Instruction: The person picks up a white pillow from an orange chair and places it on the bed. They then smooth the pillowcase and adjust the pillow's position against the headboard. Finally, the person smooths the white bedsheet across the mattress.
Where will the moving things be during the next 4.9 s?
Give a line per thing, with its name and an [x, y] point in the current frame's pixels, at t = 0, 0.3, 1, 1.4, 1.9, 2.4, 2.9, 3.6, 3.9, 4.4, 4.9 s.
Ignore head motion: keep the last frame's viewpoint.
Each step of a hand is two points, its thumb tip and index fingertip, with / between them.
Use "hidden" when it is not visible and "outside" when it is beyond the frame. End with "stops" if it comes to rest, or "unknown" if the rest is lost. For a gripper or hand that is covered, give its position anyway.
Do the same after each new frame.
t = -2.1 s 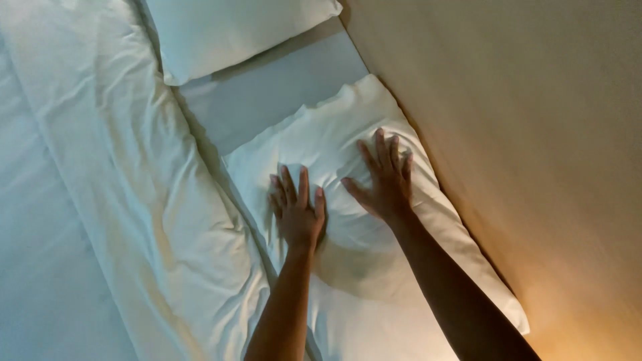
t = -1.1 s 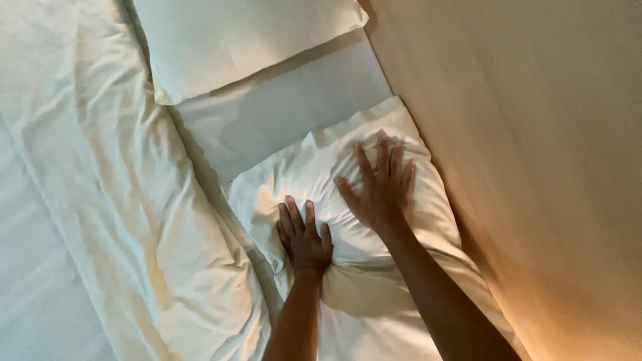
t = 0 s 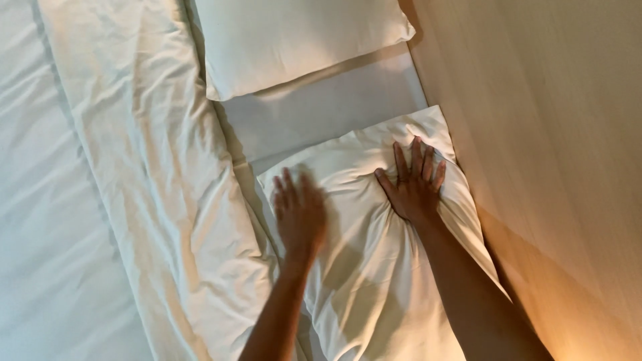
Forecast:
white pillow: [386, 261] [386, 261] [386, 261] [386, 261] [386, 261] [386, 261] [386, 261] [386, 261] [386, 261] [386, 261] [432, 241]
left hand: [324, 195]/[307, 172] [373, 199]/[360, 171] [372, 209]/[363, 183] [373, 209]/[366, 183] [371, 201]/[364, 176] [373, 193]/[365, 166] [384, 259]/[372, 230] [399, 308]/[393, 283] [403, 311]/[392, 281] [403, 339]/[390, 286] [386, 312]/[392, 289]
right hand: [377, 173]/[399, 142] [375, 178]/[396, 148] [379, 169]/[393, 127] [371, 193]/[376, 157] [387, 194]/[399, 156] [385, 185]/[399, 148] [410, 251]/[412, 221] [422, 274]/[432, 246] [416, 289]/[430, 256] [409, 314]/[430, 278] [413, 318]/[423, 285]

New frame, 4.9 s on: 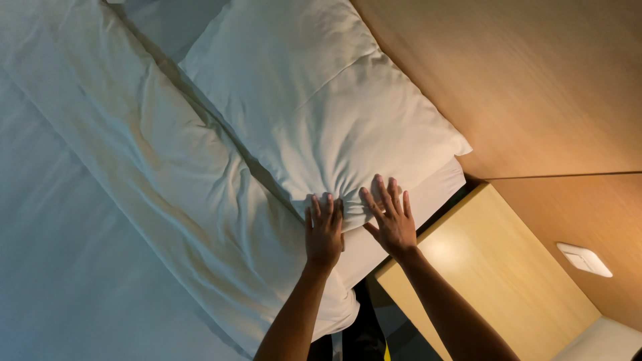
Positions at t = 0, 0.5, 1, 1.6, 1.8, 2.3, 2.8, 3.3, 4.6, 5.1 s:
white pillow: [319, 105] [295, 113] [295, 113] [295, 113] [295, 113] [295, 113] [295, 113] [295, 113] [295, 113] [273, 134]
left hand: [340, 226]/[338, 200] [356, 221]/[343, 198] [319, 126]/[301, 96] [323, 149]/[311, 120] [322, 146]/[311, 117] [368, 168]/[358, 138] [369, 174]/[365, 148] [320, 156]/[308, 129] [272, 143]/[241, 119] [259, 139]/[249, 127]
right hand: [364, 226]/[363, 188] [369, 214]/[376, 184] [344, 154]/[359, 121] [320, 142]/[323, 111] [322, 136]/[324, 107] [372, 147]/[383, 124] [381, 161]/[397, 138] [341, 159]/[348, 127] [294, 176]/[311, 128] [304, 167]/[295, 142]

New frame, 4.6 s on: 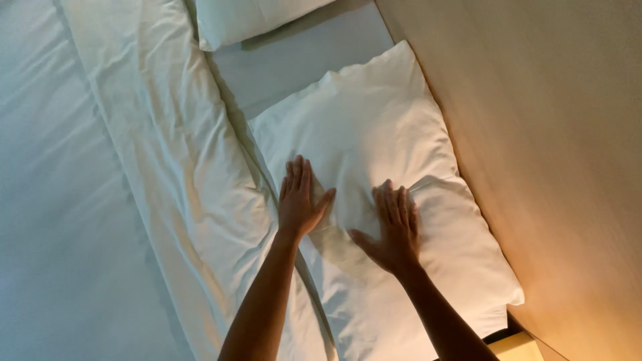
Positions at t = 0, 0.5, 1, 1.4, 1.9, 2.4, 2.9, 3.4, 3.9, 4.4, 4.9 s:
white pillow: [376, 196] [361, 198] [365, 222] [361, 231] [365, 215] [354, 186] [365, 185] [366, 185] [373, 173] [369, 182] [345, 171]
left hand: [332, 191]/[305, 160] [318, 184]/[310, 168] [321, 184]/[314, 168] [314, 185]/[302, 167] [331, 222]/[326, 198] [357, 243]/[344, 210] [359, 241]/[349, 211] [412, 291]/[406, 245] [405, 268]/[406, 244] [392, 294]/[388, 263] [369, 231]/[360, 203]
right hand: [350, 232]/[379, 187] [360, 223]/[357, 196] [362, 227]/[361, 203] [364, 229]/[362, 205] [349, 270]/[358, 235] [347, 290]/[370, 239] [363, 278]/[363, 249] [412, 263]/[427, 232] [417, 271]/[419, 247] [405, 284]/[416, 260] [374, 240]/[387, 210]

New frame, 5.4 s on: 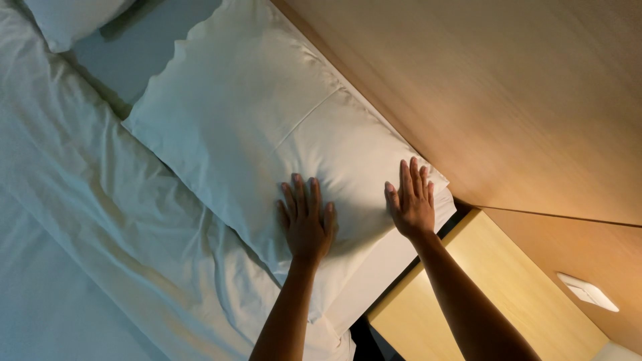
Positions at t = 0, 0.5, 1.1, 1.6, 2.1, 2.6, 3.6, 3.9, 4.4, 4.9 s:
white pillow: [281, 142] [295, 142] [299, 151] [306, 142] [306, 142] [300, 130] [289, 121] stops
left hand: [330, 203]/[313, 178] [367, 243]/[367, 219] [361, 265]/[353, 242] [365, 302]/[359, 266] [362, 232]/[360, 202] [349, 224]/[347, 196] [346, 287]/[346, 256] [325, 329]/[326, 291] outside outside
right hand: [388, 186]/[405, 161] [383, 245]/[381, 205] [386, 246]/[385, 220] [381, 270]/[388, 239] [363, 237]/[364, 206] [368, 205]/[378, 176] [376, 253]/[385, 221] [388, 326]/[406, 287] outside outside

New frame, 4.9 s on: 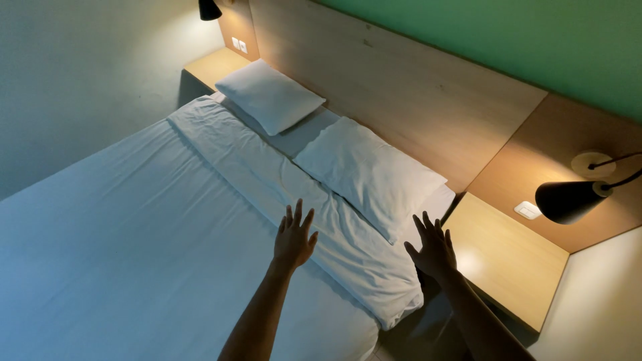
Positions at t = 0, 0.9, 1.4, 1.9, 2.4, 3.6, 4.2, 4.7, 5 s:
left hand: [317, 233]/[311, 208] [236, 238]/[234, 210] [181, 292]/[178, 260] [110, 353]/[106, 316] outside/[39, 354] outside outside outside outside
right hand: [405, 245]/[416, 215] [363, 271]/[380, 239] [334, 318]/[354, 284] [287, 360]/[304, 323] outside outside outside outside outside

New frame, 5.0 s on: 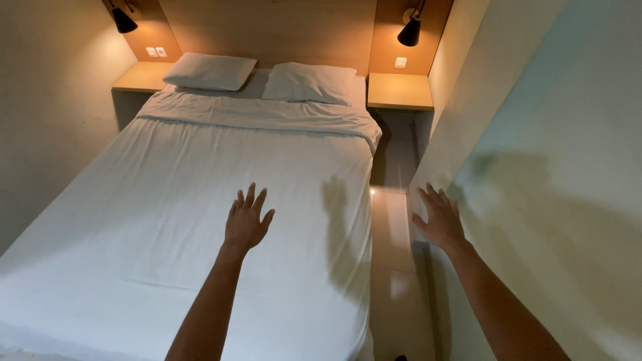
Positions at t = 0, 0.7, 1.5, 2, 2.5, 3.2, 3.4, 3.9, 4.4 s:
left hand: [271, 211]/[263, 189] [314, 182]/[302, 164] [301, 122]/[290, 109] [297, 107]/[286, 98] [307, 116]/[296, 110] [313, 119]/[308, 110] [314, 119]/[307, 113] [310, 112]/[303, 110] [313, 116]/[307, 115]
right hand: [414, 216]/[420, 188] [428, 174]/[429, 149] [396, 109]/[395, 89] [370, 89]/[367, 74] [344, 97]/[338, 87] [324, 114]/[319, 106] [323, 113]/[320, 107] [328, 114]/[324, 111] [319, 114]/[316, 109]

